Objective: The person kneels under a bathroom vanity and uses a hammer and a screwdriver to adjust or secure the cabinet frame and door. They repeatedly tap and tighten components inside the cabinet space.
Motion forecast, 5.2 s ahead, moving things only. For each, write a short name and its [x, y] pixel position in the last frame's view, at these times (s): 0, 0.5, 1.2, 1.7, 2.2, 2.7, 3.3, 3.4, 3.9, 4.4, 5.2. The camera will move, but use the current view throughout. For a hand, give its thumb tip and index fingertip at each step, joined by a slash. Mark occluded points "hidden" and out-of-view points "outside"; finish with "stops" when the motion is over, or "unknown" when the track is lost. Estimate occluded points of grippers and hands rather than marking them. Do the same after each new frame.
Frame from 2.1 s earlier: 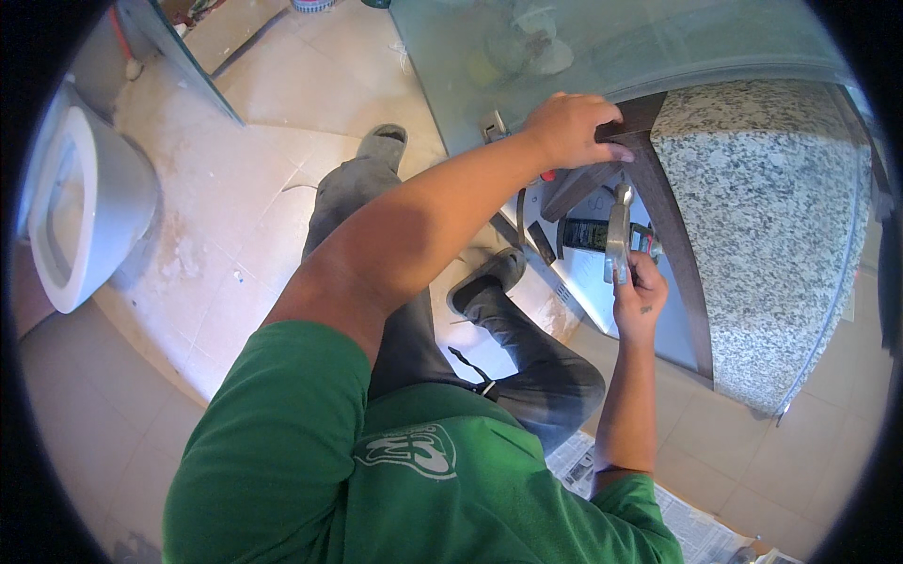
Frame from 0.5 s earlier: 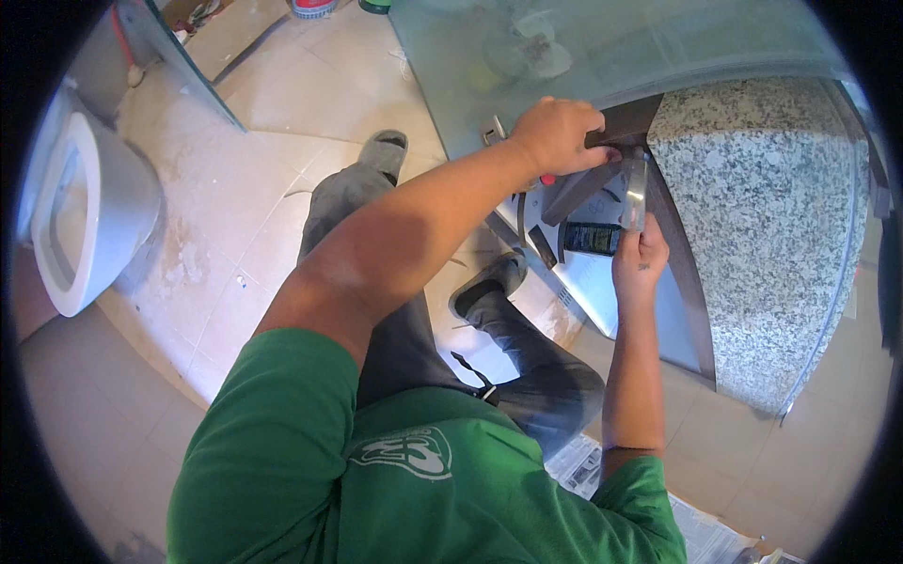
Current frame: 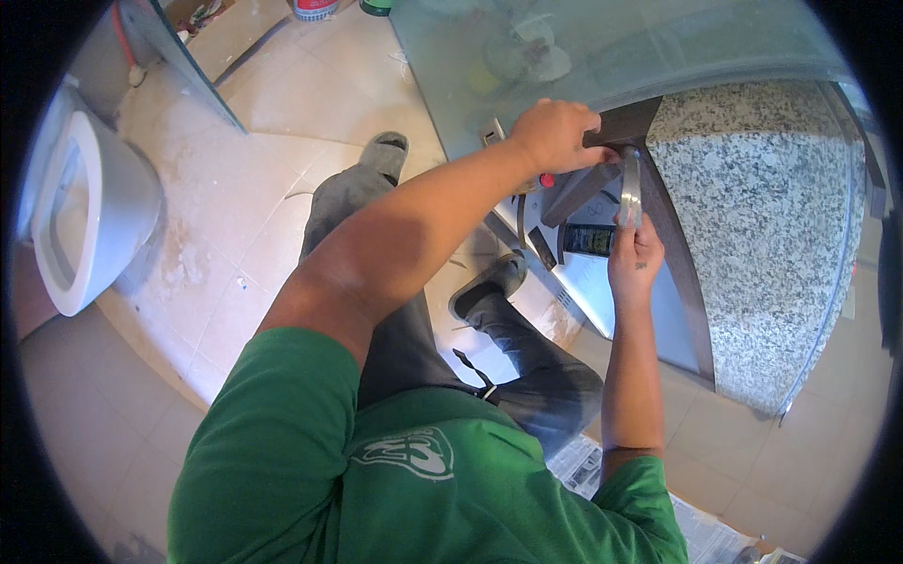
claw hammer with green handle: [631, 200] [604, 218] [610, 207] [591, 212] [590, 207] [577, 206] [563, 209] [552, 214] [525, 225] [543, 211] [479, 293]
left hand: [605, 159]/[588, 134] [591, 117]/[582, 114] [586, 111]/[575, 112] [592, 110]/[572, 115] [590, 111]/[572, 113] [589, 110]/[570, 112] [592, 123]/[573, 117] [589, 156]/[579, 137] [557, 171]/[543, 149] [551, 168]/[532, 139] [553, 173]/[532, 142]
right hand: [622, 217]/[616, 223] [606, 230]/[606, 237] [610, 219]/[611, 230] [593, 223]/[598, 237] [592, 217]/[597, 231] [579, 213]/[589, 228] [570, 216]/[580, 229] [556, 226]/[567, 237] [528, 233]/[537, 236] [542, 222]/[550, 227] [490, 306]/[497, 298]

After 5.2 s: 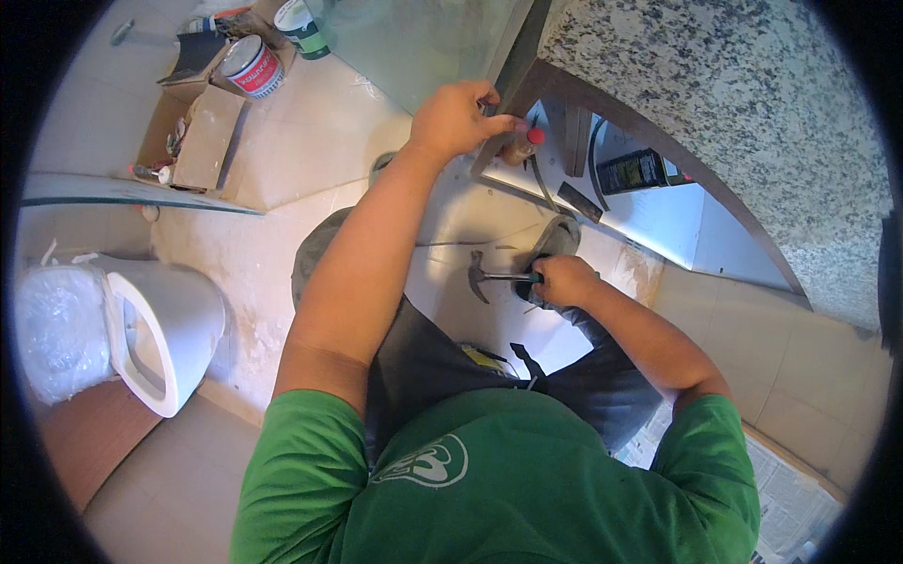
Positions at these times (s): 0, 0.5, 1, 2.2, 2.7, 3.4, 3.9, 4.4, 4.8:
claw hammer with green handle: [519, 278] [503, 218] [497, 219] [501, 200] [499, 202] [499, 202] [506, 211] [504, 202] [503, 198]
left hand: [521, 131]/[488, 108] [516, 130]/[487, 108] [520, 131]/[485, 107] [512, 138]/[498, 110] [479, 100]/[480, 92] [490, 85]/[479, 83] [494, 101]/[497, 90] [510, 132]/[494, 129] [513, 131]/[495, 127]
right hand: [534, 288]/[541, 276] [521, 229]/[528, 221] [514, 228]/[518, 222] [510, 207]/[519, 205] [507, 208]/[515, 207] [507, 209]/[519, 207] [511, 219]/[522, 214] [509, 211]/[516, 210] [509, 207]/[516, 205]

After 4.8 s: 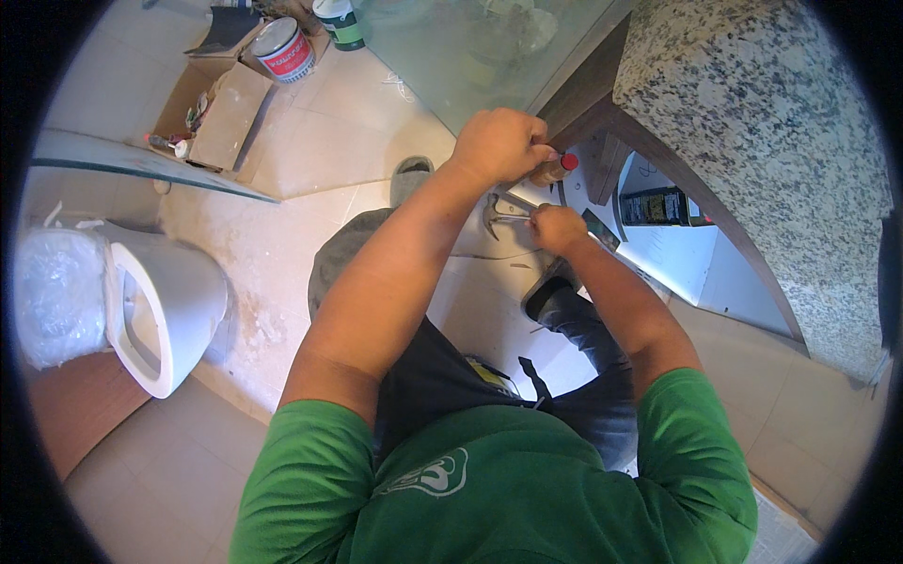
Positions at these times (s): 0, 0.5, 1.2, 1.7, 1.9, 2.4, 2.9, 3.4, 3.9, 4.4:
claw hammer with green handle: [526, 217] [532, 220] [540, 216] [560, 231] [568, 210] [570, 214] [574, 255] [593, 210] [579, 244] [644, 295]
left hand: [554, 157]/[535, 150] [553, 157]/[535, 142] [547, 147]/[535, 128] [538, 124]/[541, 119] [537, 124]/[547, 120] [547, 134]/[552, 131] [566, 140]/[554, 133] [550, 90]/[555, 119] [531, 71]/[540, 109] [534, 87]/[533, 112]
right hand: [532, 227]/[538, 225] [537, 225]/[547, 227] [545, 222]/[554, 224] [562, 240]/[574, 243] [573, 221]/[584, 224] [585, 219]/[594, 220] [585, 271]/[593, 270] [602, 226]/[610, 229] [589, 259]/[595, 262] [637, 288]/[636, 290]

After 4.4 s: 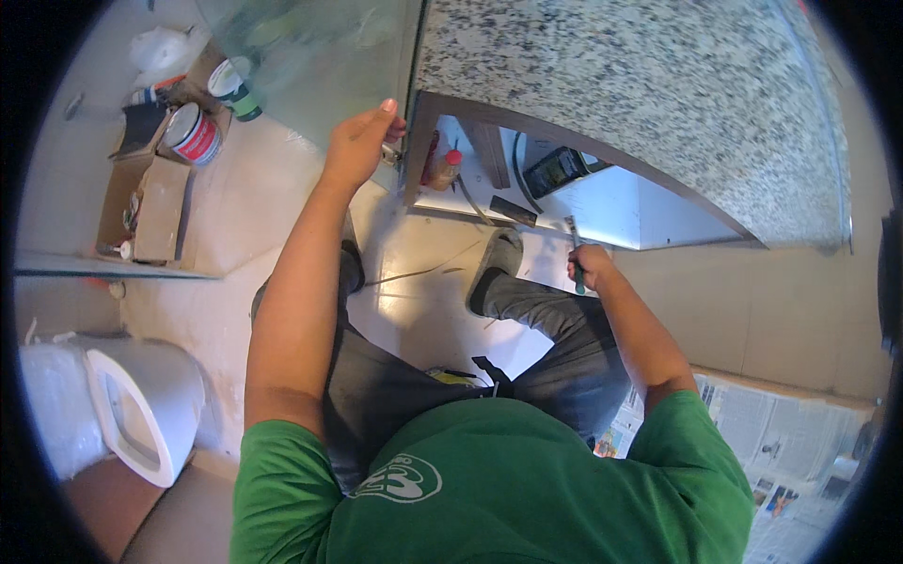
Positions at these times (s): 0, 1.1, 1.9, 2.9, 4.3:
claw hammer with green handle: [577, 257] [576, 221] stops
flat black rectangular case: [512, 210] [512, 210] [507, 204] [539, 216] [571, 253]
left hand: [390, 104]/[400, 125] [440, 144]/[420, 113] [435, 148]/[408, 136] [425, 149]/[404, 133] [418, 144]/[396, 134]
right hand: [569, 253]/[568, 255] [570, 218]/[568, 220] [517, 239]/[520, 215] [532, 242]/[530, 238] [528, 267]/[526, 263]

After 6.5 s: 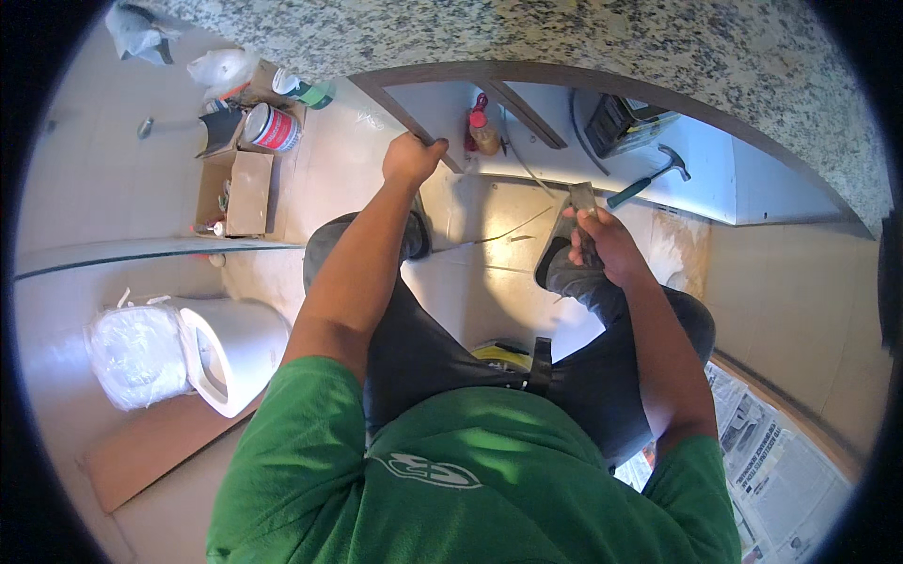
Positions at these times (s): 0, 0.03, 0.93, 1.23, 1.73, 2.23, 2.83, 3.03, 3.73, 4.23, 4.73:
flat black rectangular case: [584, 211] [583, 211] [543, 202] [577, 171] stops
left hand: [444, 145]/[428, 144] [444, 145]/[428, 144] [449, 167]/[438, 171] [440, 185]/[430, 180] [446, 211]/[444, 200] [450, 211]/[451, 196] [459, 185]/[444, 190] [468, 187]/[455, 180] [459, 180]/[448, 171] [456, 176]/[454, 169] unknown
right hand: [580, 212]/[568, 217] [580, 211]/[568, 217] [538, 225]/[547, 214] [573, 194]/[591, 185] [589, 186]/[599, 169] [590, 183]/[598, 167] unknown

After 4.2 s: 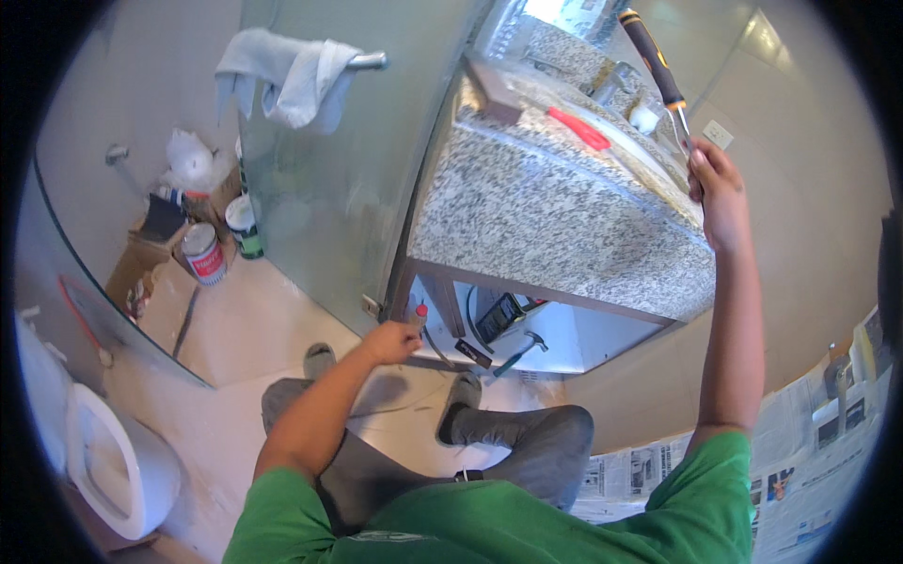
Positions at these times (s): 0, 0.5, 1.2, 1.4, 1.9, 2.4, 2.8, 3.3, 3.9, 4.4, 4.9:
chisel with black and yellow handle: [672, 99] [804, 284] [771, 315] [688, 361] [565, 365] [524, 351] [409, 369] [401, 381] [411, 383] stops
black chisel blade cap: hidden [738, 363] [722, 360] [704, 378] [654, 369] [649, 353] [642, 199] [532, 97] [532, 119] hidden hidden
left hand: [421, 348]/[414, 344] [615, 148]/[600, 135] [578, 60]/[581, 47] [673, 304]/[692, 263] [533, 378]/[526, 345] [482, 365]/[480, 330] [424, 383]/[412, 380] [416, 387]/[405, 394] [424, 389]/[412, 395] [422, 389]/[409, 397] [426, 384]/[413, 389]
right hand: [694, 154]/[684, 145] [756, 318]/[743, 296] [723, 342]/[715, 324] [680, 381]/[681, 357] [623, 383]/[622, 354] [638, 370]/[637, 340] [632, 203]/[620, 171] [522, 109]/[511, 77] [534, 118]/[539, 110] [499, 109]/[496, 89] [514, 72]/[515, 55]

